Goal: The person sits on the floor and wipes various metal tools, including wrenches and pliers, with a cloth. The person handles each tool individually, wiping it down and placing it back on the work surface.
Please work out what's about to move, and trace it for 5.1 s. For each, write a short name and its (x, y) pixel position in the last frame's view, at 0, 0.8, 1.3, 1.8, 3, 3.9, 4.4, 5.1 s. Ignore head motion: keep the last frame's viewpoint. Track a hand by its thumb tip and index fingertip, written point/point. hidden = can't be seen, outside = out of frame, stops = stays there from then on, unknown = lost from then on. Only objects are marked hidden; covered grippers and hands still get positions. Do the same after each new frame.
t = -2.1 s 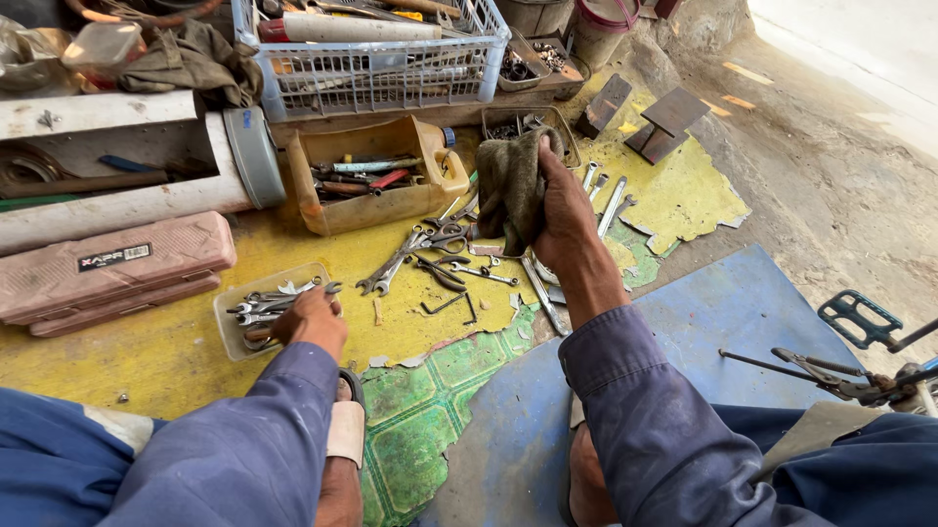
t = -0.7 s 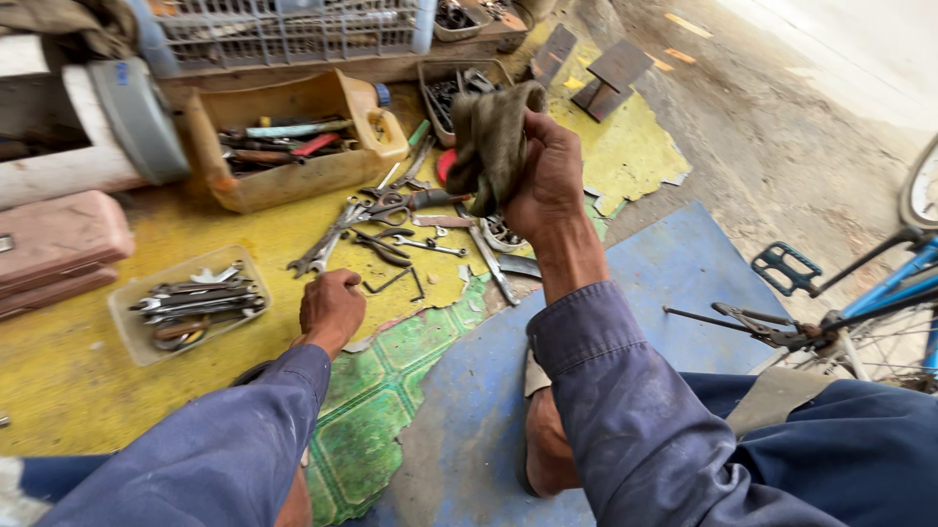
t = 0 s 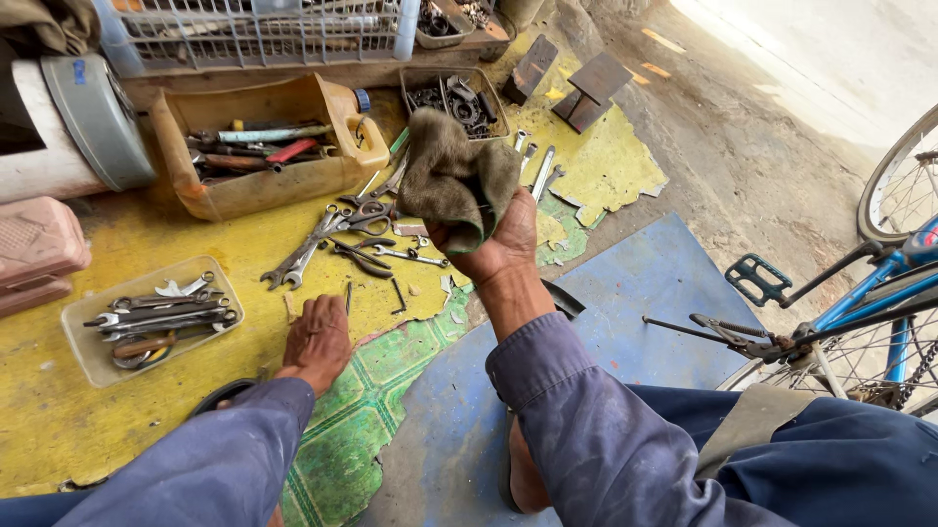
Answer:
dirty olive cloth: (456, 179) (476, 85) (531, 91) (458, 90) (443, 113) (447, 129) (460, 128) (492, 116)
larger black hex key: (347, 299) (474, 61) (546, 80) (458, 123) hidden (398, 63) (460, 77) (467, 62)
left hand: (340, 330)/(340, 312) (434, 60)/(432, 79) (449, 91)/(448, 138) (416, 64)/(423, 85) (441, 101)/(421, 121) (337, 23)/(352, 34) (406, 78)/(409, 96) (406, 72)/(405, 93)
right hand: (497, 157)/(465, 146) (494, 46)/(463, 50) (558, 28)/(533, 11) (478, 41)/(427, 47) (447, 78)/(414, 74) (482, 59)/(438, 70) (499, 54)/(449, 71) (550, 41)/(489, 52)

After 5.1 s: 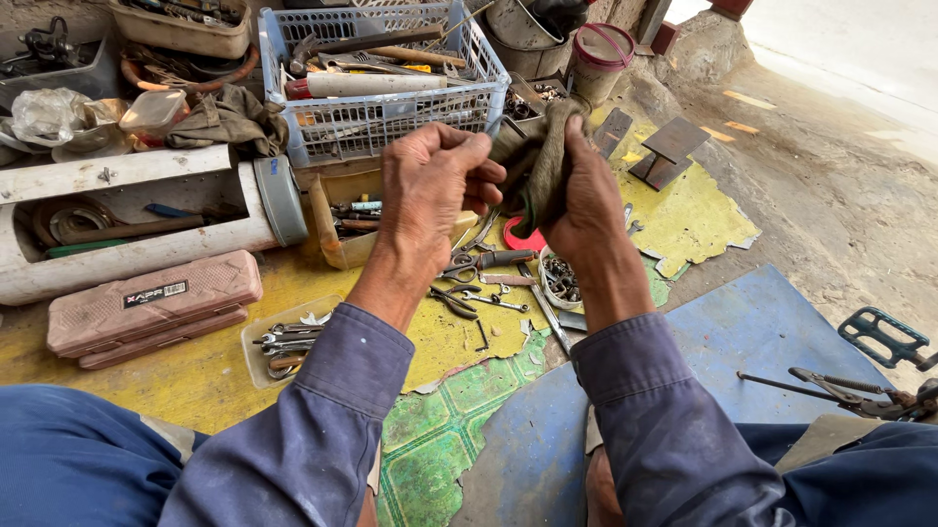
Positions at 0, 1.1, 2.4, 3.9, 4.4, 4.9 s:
dirty olive cloth: (542, 164) (508, 151) (485, 182) (514, 223) (520, 226) (528, 234)
larger black hex key: (500, 132) hidden (462, 145) hidden hidden hidden
left hand: (482, 140)/(482, 152) (479, 132)/(477, 138) (454, 146)/(455, 152) (300, 331)/(307, 339) (327, 328)/(325, 333) (478, 339)/(477, 331)
right hand: (579, 113)/(539, 123) (526, 115)/(493, 135) (490, 156)/(468, 162) (529, 194)/(520, 191) (539, 198)/(521, 195) (551, 204)/(530, 210)

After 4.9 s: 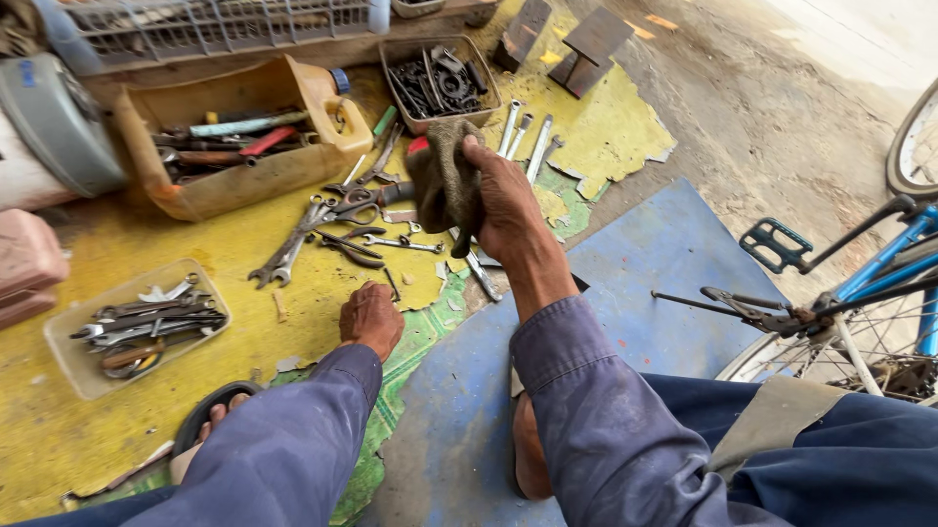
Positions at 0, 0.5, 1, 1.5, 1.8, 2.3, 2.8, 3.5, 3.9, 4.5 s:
dirty olive cloth: (443, 181) (455, 186) (415, 121) (408, 140) (408, 144) (421, 179) (372, 121) (396, 182) (377, 156) (408, 152)
smaller black hex key: (391, 284) (384, 232) (368, 117) (360, 106) (355, 99) (345, 84) (323, 67) (285, 37) hidden hidden
left hand: (390, 306)/(389, 294) (393, 291)/(385, 286) (354, 123)/(361, 106) (356, 107)/(361, 118) (357, 95)/(364, 132) (285, 49)/(309, 86) (321, 56)/(330, 97) outside/(220, 43) (322, 66)/(311, 114) (352, 93)/(372, 116)
right hand: (470, 141)/(443, 149) (479, 145)/(453, 146) (421, 107)/(395, 89) (403, 113)/(380, 119) (404, 114)/(380, 123) (416, 136)/(394, 159) (367, 101)/(348, 82) (405, 88)/(370, 100) (364, 90)/(344, 103) (411, 67)/(390, 66)

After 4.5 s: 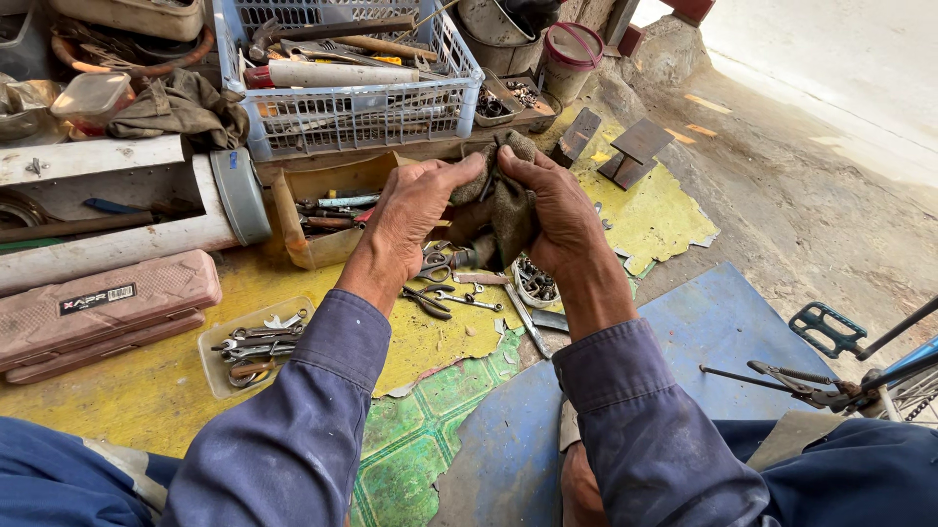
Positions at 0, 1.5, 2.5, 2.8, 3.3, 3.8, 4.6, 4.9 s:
dirty olive cloth: (498, 198) (527, 208) (514, 210) (514, 209) (510, 181) (510, 173) (491, 215) (473, 231)
smaller black hex key: hidden hidden (486, 180) (480, 161) (470, 128) hidden hidden hidden
left hand: (469, 160)/(475, 176) (497, 199)/(502, 206) (485, 182)/(483, 191) (478, 175)/(480, 180) (453, 147)/(465, 156) (483, 164)/(486, 176) (479, 188)/(480, 199) (450, 172)/(446, 192)
right hand: (507, 146)/(492, 145) (538, 149)/(508, 159) (516, 157)/(502, 166) (529, 148)/(501, 158) (537, 138)/(508, 138) (508, 145)/(501, 146) (491, 162)/(479, 174) (475, 169)/(463, 190)

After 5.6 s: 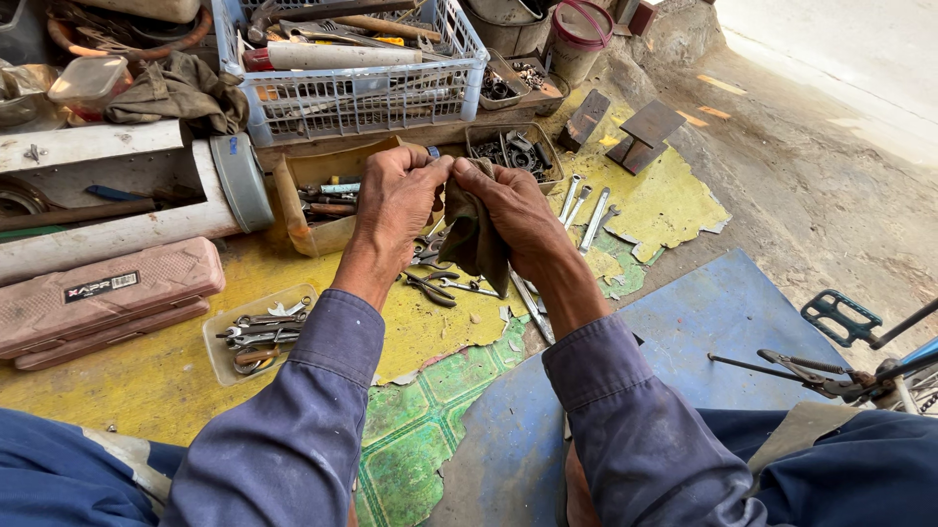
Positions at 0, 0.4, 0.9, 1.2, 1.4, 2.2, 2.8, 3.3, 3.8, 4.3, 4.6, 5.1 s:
dirty olive cloth: (472, 227) (468, 230) (473, 230) (463, 206) (466, 219) (475, 210) (479, 212) (473, 217) (475, 218) (474, 228) (481, 228) (486, 235)
smaller black hex key: hidden (440, 160) (399, 154) (432, 155) hidden hidden hidden hidden hidden (429, 187) (447, 181) (460, 201)
left hand: (450, 158)/(450, 175) (435, 145)/(435, 161) (389, 132)/(393, 158) (419, 132)/(421, 164) (446, 143)/(448, 161) (441, 142)/(442, 161) (453, 157)/(458, 162) (444, 157)/(447, 163) (441, 162)/(448, 167) (417, 153)/(403, 159) (430, 160)/(426, 162) (452, 188)/(452, 187)
right hand: (463, 163)/(454, 185) (456, 166)/(448, 187) (454, 168)/(451, 196) (472, 150)/(449, 175) (461, 166)/(448, 184) (461, 167)/(453, 178) (464, 165)/(456, 167) (461, 177)/(453, 184) (460, 175)/(450, 184) (461, 182)/(454, 197) (470, 179)/(463, 190) (476, 191)/(467, 197)

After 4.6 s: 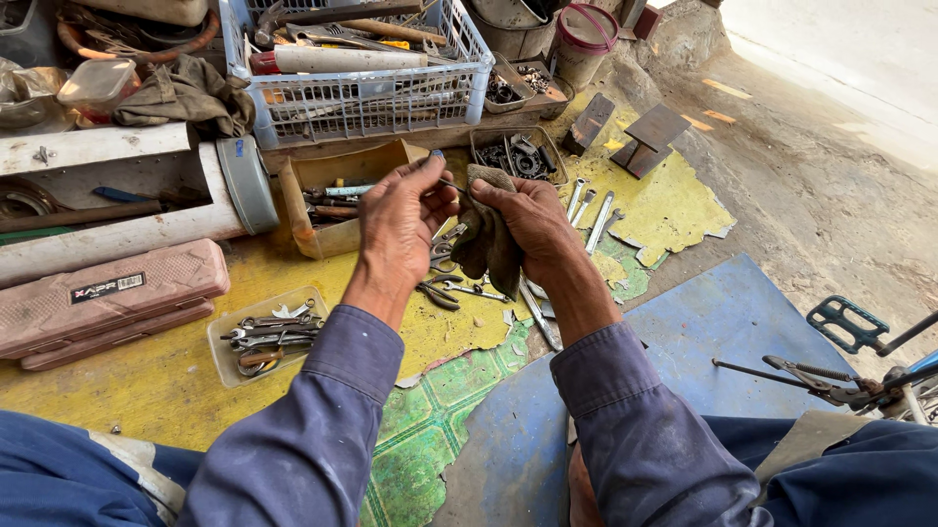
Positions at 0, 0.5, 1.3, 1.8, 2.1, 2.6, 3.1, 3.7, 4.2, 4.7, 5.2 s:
dirty olive cloth: (487, 231) (491, 239) (498, 236) (503, 247) (504, 244) (489, 253) (489, 257) (498, 257) (504, 263) (519, 266) (521, 270)
smaller black hex key: (453, 184) (466, 204) hidden hidden hidden hidden (314, 303) hidden hidden hidden hidden
left hand: (436, 164)/(432, 166) (457, 191)/(457, 190) (480, 210)/(482, 229) (490, 223)/(490, 228) (486, 223)/(484, 234) (442, 239)/(450, 253) (300, 304)/(307, 311) (285, 334)/(296, 347) (380, 305)/(384, 309) (410, 294)/(411, 295) (412, 291)/(426, 274)
right hand: (476, 183)/(468, 194) (481, 195)/(472, 201) (490, 189)/(482, 207) (498, 193)/(490, 208) (500, 195)/(493, 204) (487, 208)/(479, 221) (488, 213)/(482, 229) (500, 215)/(496, 230) (505, 219)/(503, 231) (519, 225)/(514, 235) (525, 232)/(519, 242)

